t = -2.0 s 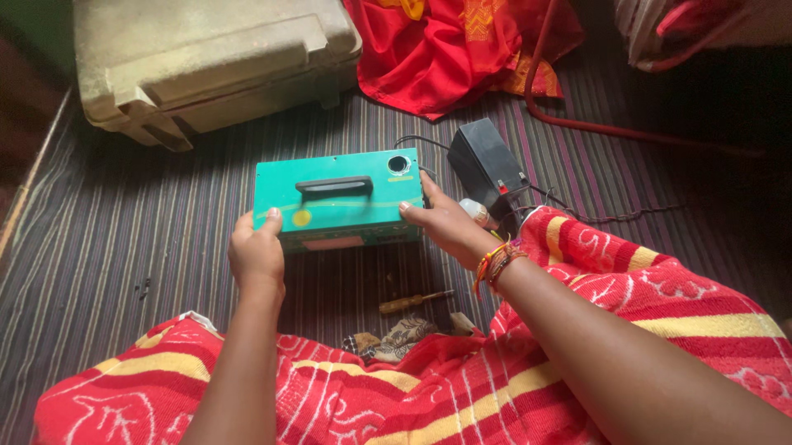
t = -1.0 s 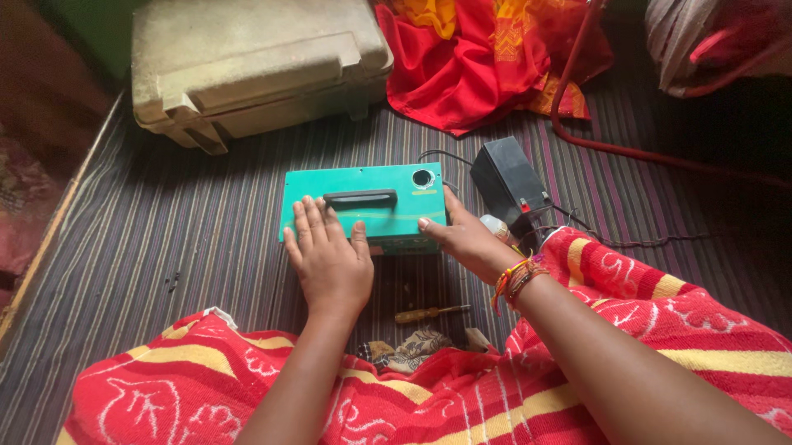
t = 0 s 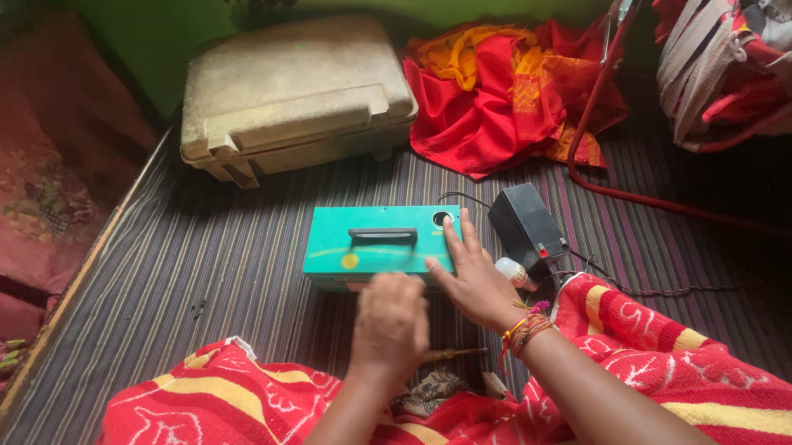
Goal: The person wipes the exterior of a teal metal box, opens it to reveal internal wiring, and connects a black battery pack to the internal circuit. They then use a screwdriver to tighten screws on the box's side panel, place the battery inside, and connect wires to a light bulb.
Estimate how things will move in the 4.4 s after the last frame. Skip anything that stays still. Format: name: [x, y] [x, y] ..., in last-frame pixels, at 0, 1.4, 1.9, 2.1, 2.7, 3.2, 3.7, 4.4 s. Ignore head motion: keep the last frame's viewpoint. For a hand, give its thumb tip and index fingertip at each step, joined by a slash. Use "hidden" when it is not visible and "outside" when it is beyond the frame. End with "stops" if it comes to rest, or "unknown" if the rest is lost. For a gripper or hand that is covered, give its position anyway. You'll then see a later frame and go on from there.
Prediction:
patterned rag: [433, 389] [412, 274] [349, 261] [353, 225] [335, 222] [393, 216] [321, 215] [309, 293]
left hand: [423, 305]/[419, 287] [388, 287]/[389, 266] [308, 246]/[317, 236] [378, 223]/[372, 214] [371, 211]/[374, 209] [443, 215]/[441, 213] [307, 204]/[307, 192] [290, 258]/[319, 265]
right hand: [430, 267]/[450, 221] [419, 292]/[457, 214] [415, 288]/[460, 211] [414, 287]/[460, 210] [412, 285]/[467, 208] [410, 283]/[469, 212] [411, 283]/[463, 216] [426, 275]/[465, 223]

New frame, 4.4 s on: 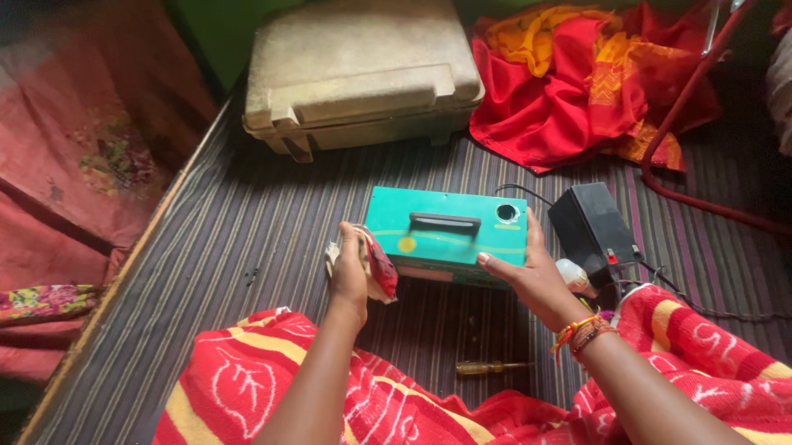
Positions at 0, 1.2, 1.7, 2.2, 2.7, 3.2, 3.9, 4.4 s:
teal metal box: [445, 245] [452, 240] [450, 234] [451, 225] [452, 232] [456, 233] [455, 235] [454, 227]
teal lid with black handle: [445, 226] [453, 219] [449, 215] [452, 205] [453, 214] [456, 213] [459, 207] [350, 185]
patterned rag: [369, 262] [385, 264] [350, 274] [380, 278] stops
black battery pack: [593, 230] [593, 230] [593, 230] [601, 215] [597, 225] stops
left hand: [345, 228]/[370, 238] [365, 216]/[383, 231] [365, 273]/[343, 266] [395, 253]/[360, 219] [413, 253]/[382, 211] [433, 211]/[441, 196] [428, 208]/[442, 191] [322, 194]/[313, 190]
right hand: [482, 258]/[525, 210] [507, 232]/[517, 208] [526, 217]/[543, 204] [561, 200]/[572, 195] [508, 236]/[530, 200] [507, 230]/[536, 193] [521, 218]/[526, 195] [503, 233]/[529, 198]

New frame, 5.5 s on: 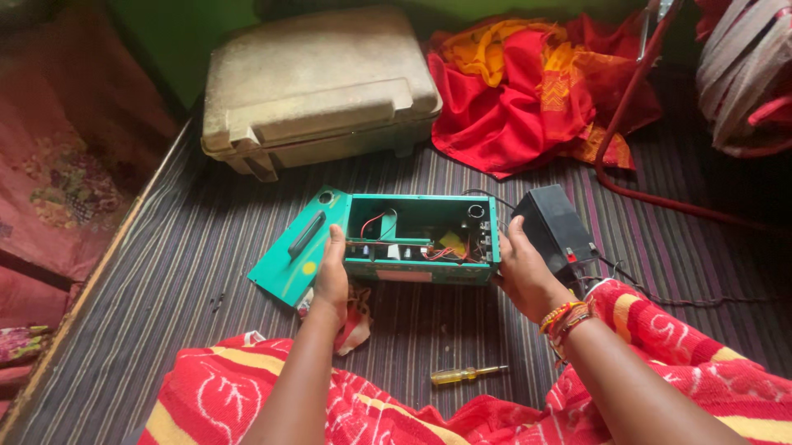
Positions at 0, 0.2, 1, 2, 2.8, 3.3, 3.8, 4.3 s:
teal metal box: [420, 239] [417, 236] [414, 236] [420, 213] [420, 213] [423, 214] [427, 215] [455, 202]
left hand: [331, 229]/[344, 230] [332, 222]/[344, 227] [343, 206]/[340, 217] [359, 229]/[353, 202] [343, 227]/[345, 208] [340, 230]/[347, 221] [353, 230]/[350, 216] [433, 239]/[425, 217]
right hand: [516, 219]/[472, 225] [519, 207]/[469, 217] [492, 239]/[486, 212] [494, 240]/[495, 208] [493, 238]/[492, 210] [499, 230]/[495, 208] [505, 234]/[502, 215] [530, 237]/[517, 218]

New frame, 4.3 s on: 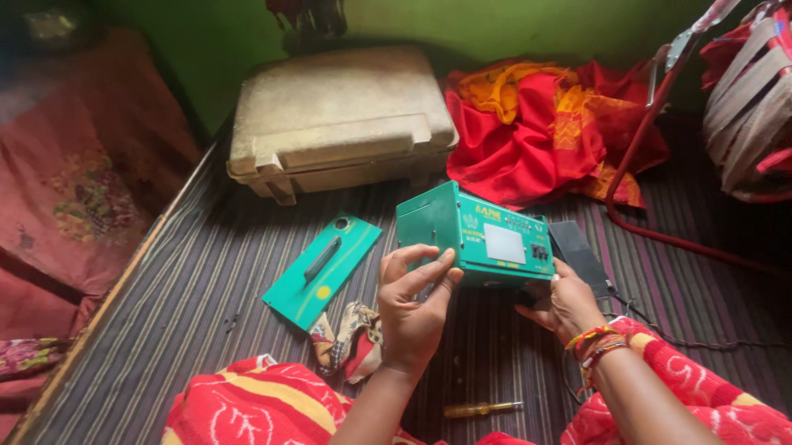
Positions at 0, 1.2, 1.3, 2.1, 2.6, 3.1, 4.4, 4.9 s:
teal metal box: [476, 237] [444, 253] [438, 254] [438, 299] [442, 288] [442, 283] stops
left hand: [458, 274]/[451, 252] [376, 262]/[369, 253] [371, 263]/[364, 255] [349, 295]/[365, 296] [351, 293]/[354, 298] [363, 292]/[365, 299] [363, 294]/[366, 297] [365, 286]/[363, 287]
right hand: [547, 273]/[533, 254] [520, 269]/[516, 251] [516, 269]/[513, 252] [514, 273]/[500, 282] [542, 276]/[533, 251] [528, 281]/[516, 263] [558, 282]/[596, 262] [587, 275]/[613, 245]

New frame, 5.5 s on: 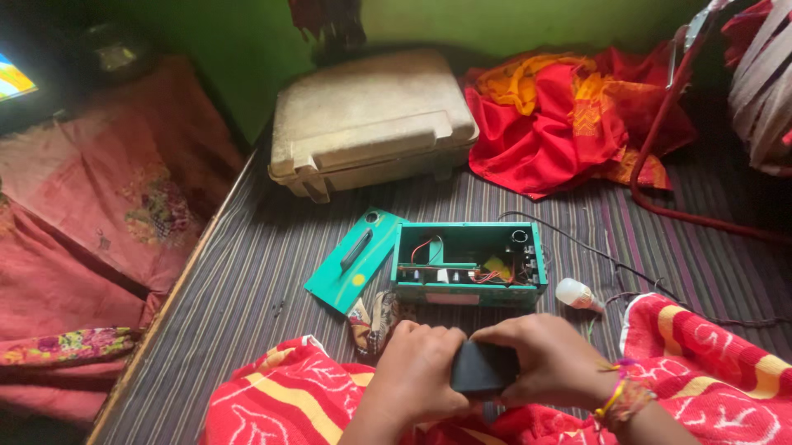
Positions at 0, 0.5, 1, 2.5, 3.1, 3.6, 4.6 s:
black battery pack: [483, 367] [458, 348] [432, 348] [437, 337] [437, 339] [436, 332] [440, 330]
left hand: [477, 407]/[463, 348] [466, 373]/[436, 345] [443, 343]/[421, 354] [420, 359]/[422, 327] [420, 350]/[426, 322] [419, 351]/[427, 311] [417, 346]/[423, 316]
right hand: [501, 401]/[471, 340] [463, 380]/[454, 316] [452, 416]/[443, 321] [456, 364]/[453, 303] [498, 408]/[511, 388] [664, 284]/[661, 290] [621, 334]/[642, 357]

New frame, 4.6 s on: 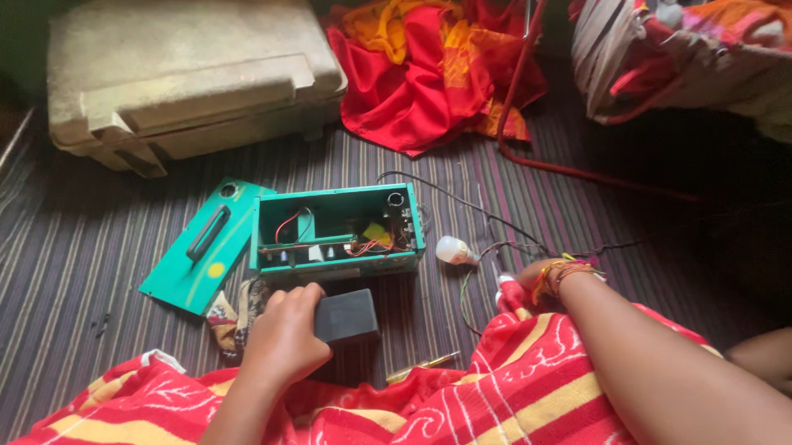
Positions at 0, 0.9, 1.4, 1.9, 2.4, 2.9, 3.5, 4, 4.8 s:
thin red wire: hidden [478, 217] [364, 254] [346, 283] [349, 321] [351, 334] [350, 335] [350, 358] [338, 338]
left hand: [314, 335]/[318, 302] [319, 335]/[324, 301] [351, 286]/[359, 273] [340, 292]/[346, 293] [349, 330]/[346, 338] [354, 332]/[343, 331] [312, 298]/[307, 284] [270, 326]/[272, 334] [282, 324]/[278, 319]
right hand: [507, 286]/[524, 303] [475, 233]/[478, 189] [360, 293]/[377, 225] [346, 306]/[343, 261] [357, 287]/[345, 290] [358, 290]/[345, 300] [360, 287]/[346, 291] [349, 306]/[337, 312] [346, 317]/[340, 311]

